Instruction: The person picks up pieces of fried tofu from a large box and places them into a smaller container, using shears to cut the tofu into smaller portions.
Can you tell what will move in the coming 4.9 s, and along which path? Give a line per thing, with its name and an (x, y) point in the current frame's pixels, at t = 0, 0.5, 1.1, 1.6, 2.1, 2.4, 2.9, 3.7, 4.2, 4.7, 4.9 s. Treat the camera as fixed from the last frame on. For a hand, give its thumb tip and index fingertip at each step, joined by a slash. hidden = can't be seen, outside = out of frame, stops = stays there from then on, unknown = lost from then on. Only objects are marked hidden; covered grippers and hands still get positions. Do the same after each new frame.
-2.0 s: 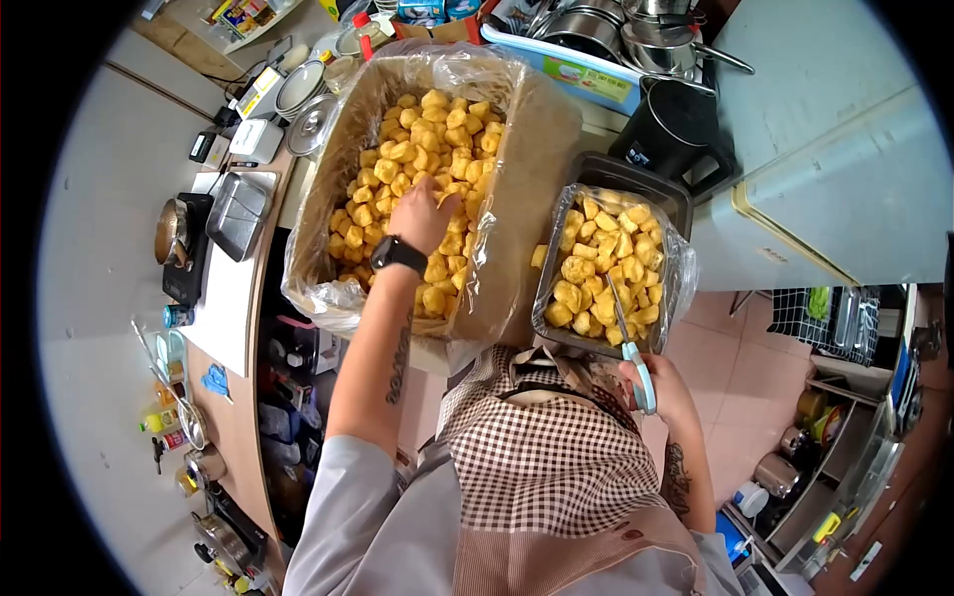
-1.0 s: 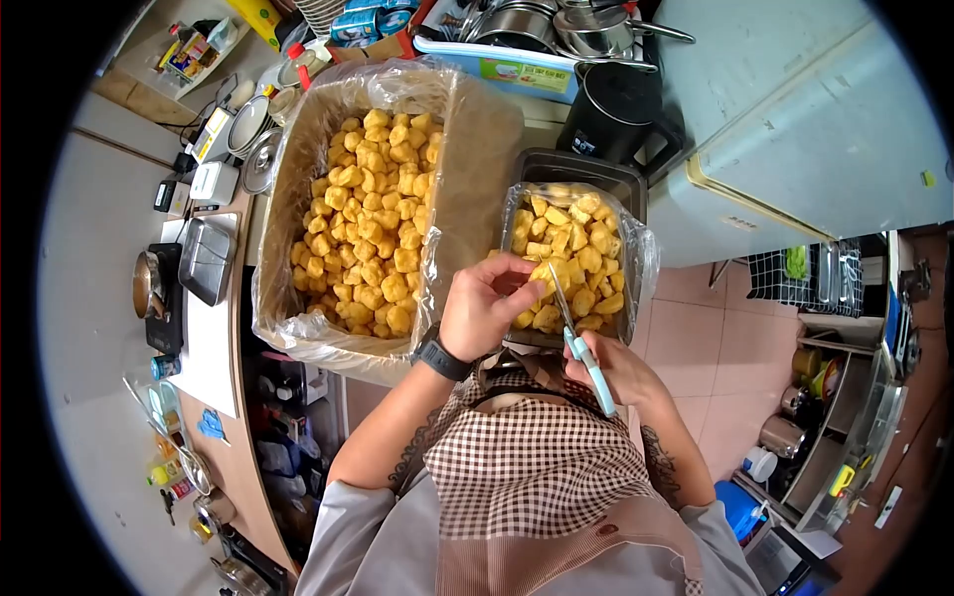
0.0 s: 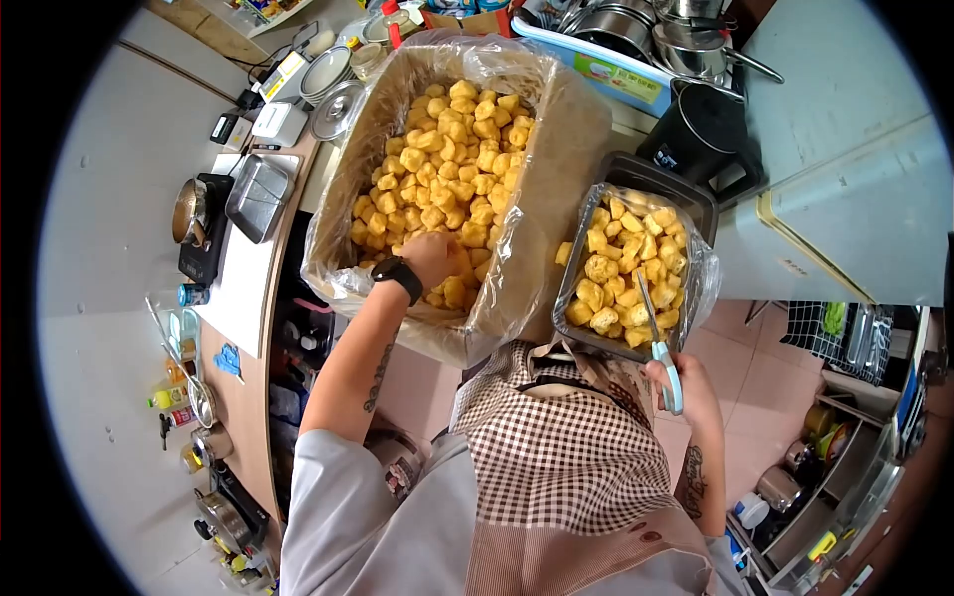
shears with light blue handles: (656, 338) (613, 342) (616, 339) (625, 332) (644, 340) (648, 343) (626, 341) (626, 347) (630, 345) (637, 344) (653, 347)
fried tofu piece: hidden (553, 252) (602, 282) (589, 300) hidden hidden hidden hidden hidden hidden hidden
fried tofu piece: hidden hidden hidden hidden hidden (445, 202) (549, 225) (615, 291) (602, 308) (604, 298) hidden
left hand: (456, 263)/(448, 252) (535, 250)/(528, 236) (599, 297)/(594, 277) (610, 306)/(613, 287) (440, 201)/(437, 190) (444, 207)/(437, 194) (547, 252)/(535, 211) (600, 308)/(617, 277) (608, 321)/(621, 297) (608, 306)/(623, 289) (613, 290)/(625, 276)
right hand: (647, 361)/(654, 378) (600, 390)/(628, 378) (608, 380)/(615, 362) (616, 364)/(615, 365) (637, 363)/(644, 380) (640, 369)/(647, 384) (619, 387)/(620, 377) (612, 384)/(625, 379) (612, 382)/(633, 376) (623, 367)/(635, 385) (642, 369)/(650, 387)

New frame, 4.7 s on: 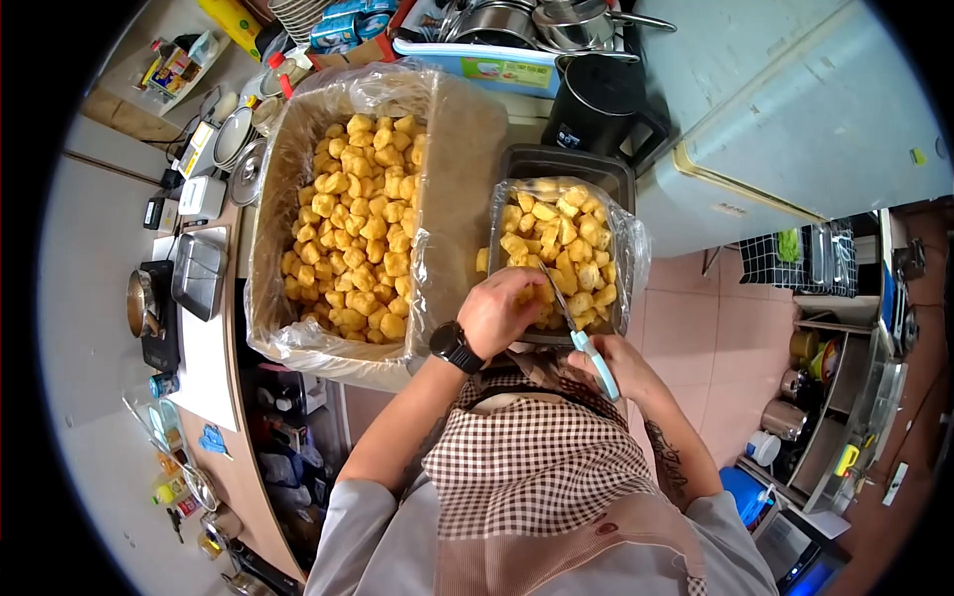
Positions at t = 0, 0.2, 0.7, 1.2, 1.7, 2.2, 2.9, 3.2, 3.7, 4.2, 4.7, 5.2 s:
shears with light blue handles: (575, 331) (592, 330) (621, 327) (622, 297) (610, 298) (604, 309) (578, 333) (574, 345) (572, 339) (587, 328) (573, 335) (557, 335)
fried tofu piece: hidden hidden hidden hidden hidden (376, 219) (528, 275) (536, 281) (529, 278) hidden hidden hidden
fried tofu piece: hidden hidden hidden hidden hidden hidden hidden hidden hidden hidden (429, 246) (526, 278)
left hand: (534, 301)/(542, 281) (535, 284)/(544, 268) (472, 259)/(478, 244) (540, 275)/(539, 246) (419, 234)/(414, 218) (368, 225)/(367, 209) (519, 294)/(513, 260) (531, 298)/(522, 271) (530, 288)/(523, 275) (390, 246)/(382, 239) (432, 261)/(418, 237) (521, 297)/(511, 267)
right hand: (566, 357)/(586, 371) (586, 354)/(601, 369) (613, 353)/(628, 365) (609, 310)/(626, 334) (606, 324)/(635, 333) (594, 340)/(616, 346) (566, 372)/(593, 360) (563, 389)/(591, 369) (560, 375)/(582, 367) (582, 350)/(600, 369) (563, 380)/(581, 366) (546, 381)/(567, 358)

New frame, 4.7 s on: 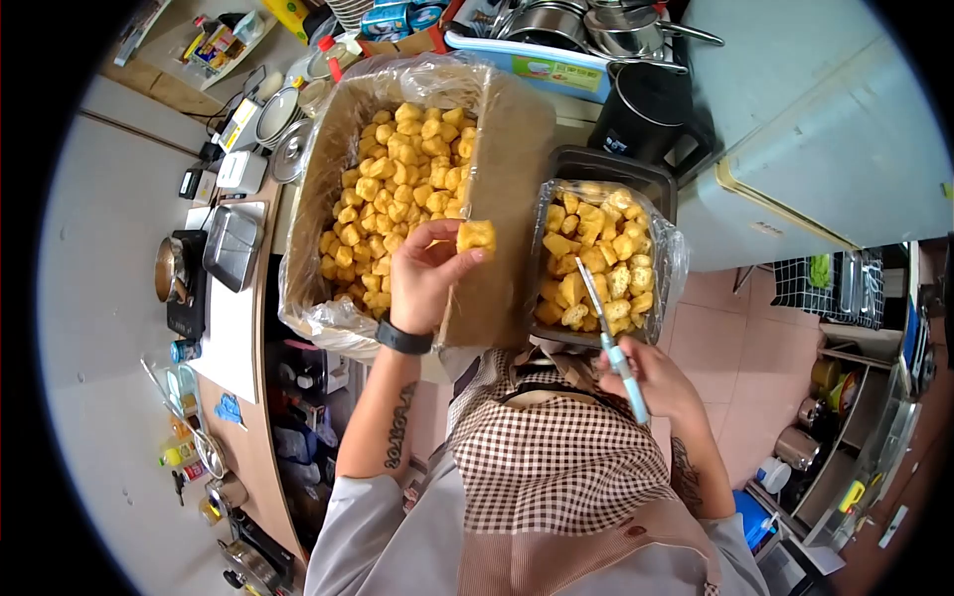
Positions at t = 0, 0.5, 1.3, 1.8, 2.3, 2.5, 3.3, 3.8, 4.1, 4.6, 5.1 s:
shears with light blue handles: (608, 338) (593, 337) (623, 314) (649, 319) (593, 327) (585, 329) (582, 321) (584, 319) (584, 326) (595, 328) (603, 337)
fried tofu piece: (475, 237) (570, 278) (604, 270) hidden hidden hidden hidden hidden hidden hidden hidden
fried tofu piece: hidden hidden hidden (448, 218) (515, 238) (561, 268) (564, 271) (566, 272) (558, 263) (560, 270) (556, 259)
left hand: (478, 252)/(466, 227) (564, 295)/(556, 265) (597, 282)/(596, 260) (453, 222)/(453, 205) (510, 254)/(499, 225) (548, 286)/(543, 255) (540, 275)/(547, 260) (543, 276)/(543, 267) (535, 266)/(540, 258) (534, 275)/(539, 263) (537, 274)/(534, 255)
right hand: (594, 382)/(612, 370) (579, 381)/(600, 360) (612, 340)/(620, 362) (639, 339)/(646, 358) (580, 374)/(603, 360) (584, 377)/(588, 355) (578, 382)/(574, 340) (577, 381)/(579, 342) (571, 369)/(589, 362) (580, 376)/(608, 358) (591, 381)/(617, 368)

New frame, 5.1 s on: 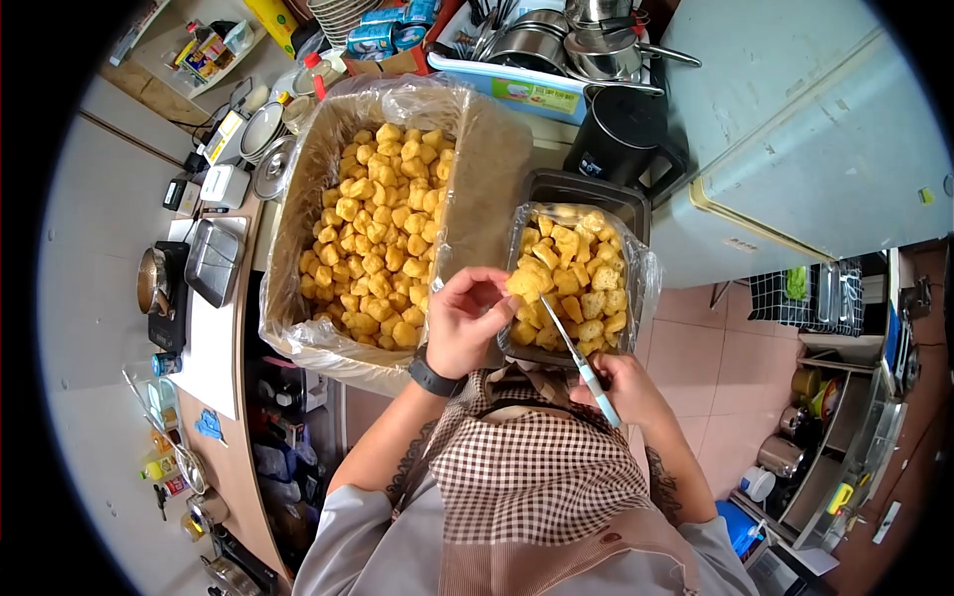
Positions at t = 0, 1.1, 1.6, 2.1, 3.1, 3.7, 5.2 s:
shears with light blue handles: (577, 356) (578, 350) (606, 353) (615, 371) (570, 357) (572, 354) (657, 343)
fried tofu piece: (529, 282) (542, 297) hidden hidden hidden hidden hidden
fried tofu piece: hidden hidden hidden hidden (519, 286) (552, 301) hidden
left hand: (511, 296)/(508, 278) (531, 310)/(526, 287) (537, 285)/(542, 271) (456, 290)/(461, 276) (517, 304)/(507, 276) (551, 320)/(539, 301) (512, 377)/(506, 364)
right hand: (566, 399)/(591, 386) (566, 386)/(591, 385) (598, 380)/(609, 394) (608, 392)/(623, 405) (568, 403)/(570, 380) (561, 391)/(576, 386) (636, 347)/(649, 338)

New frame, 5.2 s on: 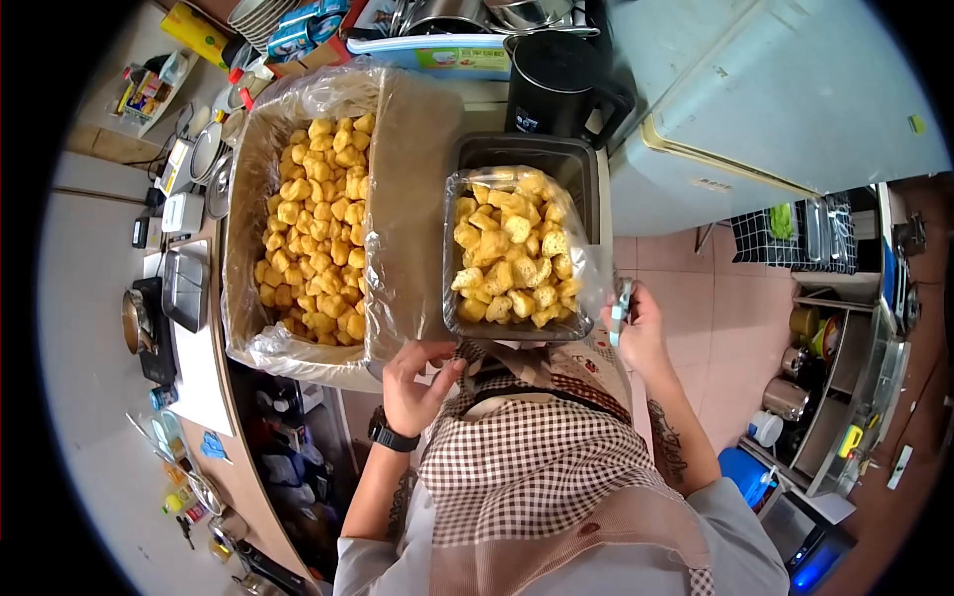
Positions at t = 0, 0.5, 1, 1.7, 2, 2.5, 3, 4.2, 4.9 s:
shears with light blue handles: (620, 305) (631, 272) (608, 307) (523, 262) (518, 275) (561, 251) (678, 197) (629, 215) (766, 245)
clear plastic bag of cut tofu: (519, 249) (519, 249) (509, 254) (495, 255) (482, 267) (472, 283) (527, 242) (543, 252) (548, 234)
small rectangular metal tray: (514, 255) (514, 255) (514, 255) (494, 257) (490, 263) (486, 269) (532, 240) (547, 230) (547, 230)
left hand: (457, 362)/(449, 350) (471, 344)/(476, 332) (531, 362)/(530, 354) (529, 375)/(534, 371) (513, 340)/(522, 342) (491, 374)/(492, 368) (481, 322)/(494, 311) (474, 233)/(437, 194) (426, 281)/(388, 234)
right hand: (597, 312)/(610, 300) (600, 307)/(610, 295) (587, 327)/(604, 311) (504, 317)/(508, 310) (514, 328)/(522, 318) (543, 307)/(548, 291) (658, 235)/(660, 221) (615, 239)/(647, 207) (716, 243)/(730, 247)

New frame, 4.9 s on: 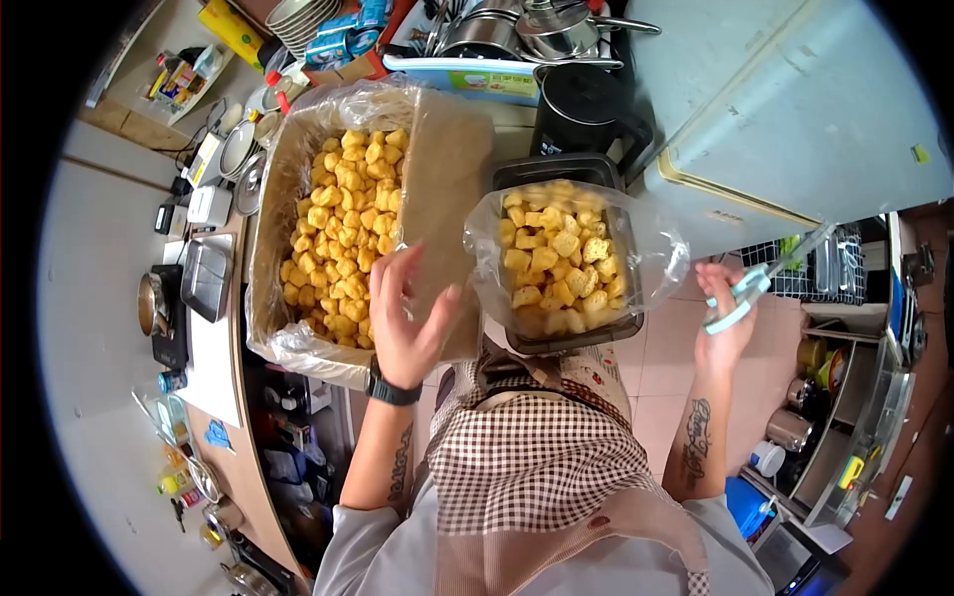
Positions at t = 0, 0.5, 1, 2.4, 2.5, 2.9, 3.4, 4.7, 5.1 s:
shears with light blue handles: (765, 274) (636, 302) (610, 300) (636, 289) (610, 303) (619, 380) (622, 371) (647, 296) (618, 294)
left hand: (452, 292)/(421, 247) (581, 356)/(590, 341) (489, 376)/(491, 363) (322, 210)/(309, 187) (345, 182)/(324, 153) (368, 152)/(343, 130) (349, 170)/(352, 161) (350, 281)/(343, 252) (349, 256)/(343, 231)
right hand: (718, 271)/(731, 275) (650, 337)/(657, 347) (632, 320)/(659, 315) (625, 327)/(621, 321) (601, 349)/(598, 342) (602, 415)/(604, 405) (611, 409)/(614, 405) (650, 341)/(644, 327) (619, 331)/(612, 326)

